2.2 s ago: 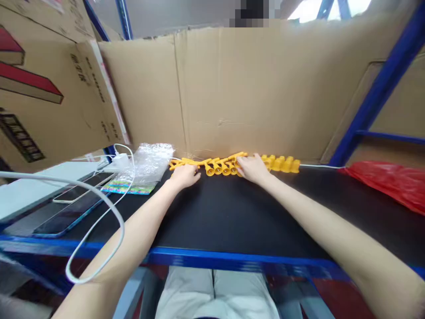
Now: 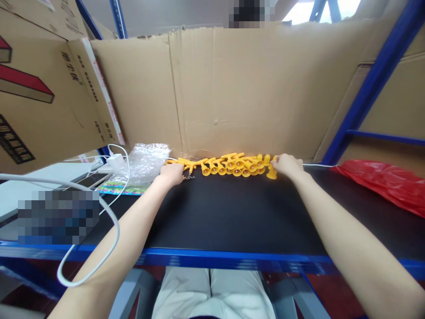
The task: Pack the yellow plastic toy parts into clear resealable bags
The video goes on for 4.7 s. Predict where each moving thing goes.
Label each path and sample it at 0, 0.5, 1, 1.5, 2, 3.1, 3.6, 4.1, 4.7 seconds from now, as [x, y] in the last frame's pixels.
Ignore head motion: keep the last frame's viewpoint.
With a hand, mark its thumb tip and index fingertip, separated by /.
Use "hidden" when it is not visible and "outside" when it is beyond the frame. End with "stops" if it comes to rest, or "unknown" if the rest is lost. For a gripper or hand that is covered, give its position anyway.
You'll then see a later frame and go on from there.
yellow T-handle with metal screw: [177, 175] [176, 180] [187, 171] [199, 167] [200, 166] [205, 168] stops
yellow bell-shaped plastic sleeve: [272, 171] [268, 175] [258, 179] [243, 170] [235, 168] [226, 168] stops
left hand: [182, 176]/[183, 175] [169, 186]/[174, 183] [185, 177]/[185, 172] [198, 171]/[197, 165] [199, 172]/[199, 166] [203, 172]/[204, 168] stops
right hand: [274, 162]/[275, 165] [265, 173]/[271, 173] [251, 180]/[260, 182] [240, 175]/[239, 171] [235, 173]/[233, 168] [227, 174]/[223, 161] [228, 167]/[227, 163] [228, 161]/[226, 167] [228, 164]/[226, 167]

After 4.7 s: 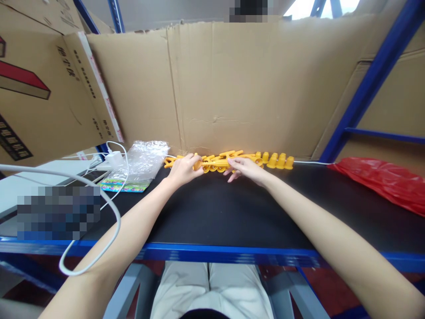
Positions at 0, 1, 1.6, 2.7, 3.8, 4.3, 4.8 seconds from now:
yellow T-handle with metal screw: [204, 164] [205, 164] [230, 143] [228, 158] stops
yellow bell-shaped plastic sleeve: [221, 164] [222, 164] [240, 147] [228, 162] stops
yellow T-handle with metal screw: hidden hidden [191, 164] [191, 171] [198, 178] stops
yellow bell-shaped plastic sleeve: hidden hidden hidden [272, 161] hidden [274, 161] [277, 169]
left hand: [201, 168]/[201, 162] [201, 169]/[201, 163] [184, 172]/[193, 166] [191, 177]/[194, 175] [201, 177]/[200, 176] [199, 177]/[199, 176] [188, 177]/[197, 172]
right hand: [227, 161]/[225, 165] [227, 170]/[224, 159] [239, 151]/[238, 143] [225, 167]/[222, 160] [247, 149]/[246, 143] [273, 164]/[273, 157] [275, 164]/[276, 166]

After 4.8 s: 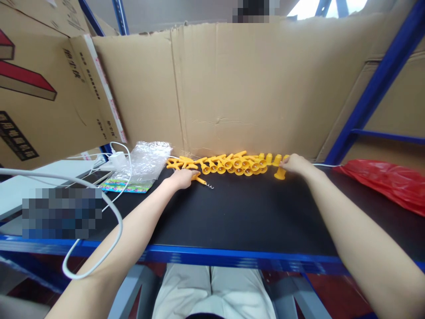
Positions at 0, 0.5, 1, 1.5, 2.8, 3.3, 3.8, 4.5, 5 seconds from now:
yellow T-handle with metal screw: [198, 179] [200, 181] [206, 173] [206, 170] [204, 165] stops
yellow bell-shaped plastic sleeve: [281, 171] [265, 179] [245, 182] [240, 169] [236, 166] [231, 167] stops
left hand: [191, 178]/[200, 173] [194, 183]/[198, 181] [201, 177]/[203, 174] [203, 174]/[204, 168] [200, 169]/[199, 167] [205, 170]/[204, 167] stops
right hand: [279, 166]/[280, 167] [262, 176]/[268, 176] [244, 184]/[248, 179] [237, 175]/[235, 168] [238, 170]/[234, 166] [232, 172]/[226, 165] [231, 173]/[227, 161] [231, 170]/[229, 160] [233, 160]/[231, 163]

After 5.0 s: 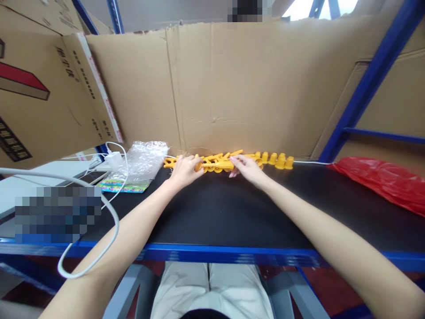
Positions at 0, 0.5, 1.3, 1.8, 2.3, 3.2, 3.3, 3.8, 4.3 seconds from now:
right hand: [229, 158]/[227, 161] [227, 163]/[227, 166] [228, 160]/[234, 170] [227, 168]/[228, 162] [226, 168]/[226, 160] [228, 170]/[228, 160] [228, 169]/[229, 162] [228, 163]/[230, 168] [227, 158]/[225, 167]

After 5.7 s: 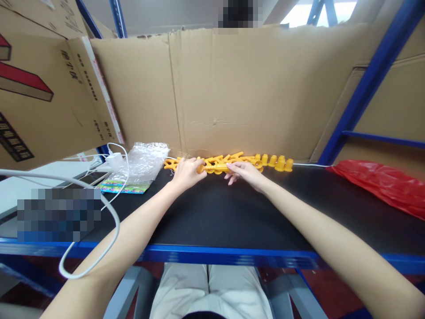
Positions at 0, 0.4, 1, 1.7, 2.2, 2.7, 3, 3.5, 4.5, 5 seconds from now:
yellow T-handle with metal screw: [205, 167] [205, 167] [204, 168] [219, 147] [214, 157] [216, 157] [215, 158] [215, 158] [215, 158] hidden
yellow bell-shaped plastic sleeve: [222, 167] [221, 167] [221, 166] [231, 153] [216, 162] [214, 163] [214, 164] [214, 164] [214, 164] hidden
yellow T-handle with metal screw: hidden hidden hidden hidden hidden [172, 163] [174, 161] [185, 165] [200, 176] [200, 175]
left hand: [204, 171]/[204, 166] [204, 170]/[205, 166] [202, 170]/[203, 166] [182, 175]/[186, 170] [180, 178]/[185, 175] [178, 174]/[183, 172] [180, 165]/[183, 164] [188, 154]/[188, 154] [206, 180]/[199, 181] [206, 181]/[200, 182]
right hand: [226, 164]/[227, 172] [226, 165]/[226, 172] [225, 171]/[227, 164] [230, 158]/[229, 151] [220, 161]/[215, 159] [219, 168]/[215, 159] [230, 164]/[226, 156] [238, 162]/[234, 157] [269, 158]/[267, 153] [266, 159]/[261, 154]

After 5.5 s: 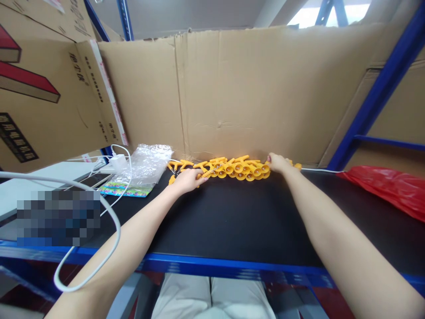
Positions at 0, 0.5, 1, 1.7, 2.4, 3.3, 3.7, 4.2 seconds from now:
yellow bell-shaped plastic sleeve: [271, 163] [275, 175] [269, 181] [243, 174] [234, 172] [228, 171] stops
left hand: [208, 178]/[201, 181] [205, 176]/[201, 173] [202, 174]/[199, 171] [202, 174]/[199, 170] [204, 175]/[203, 172] [207, 175]/[206, 170] [205, 173]/[205, 167] [205, 172]/[205, 166]
right hand: [268, 164]/[267, 162] [273, 175]/[276, 171] [259, 173]/[270, 173] [239, 182]/[240, 176] [232, 176]/[228, 169] [228, 179]/[225, 165] [231, 164]/[229, 174] [230, 167]/[232, 172]

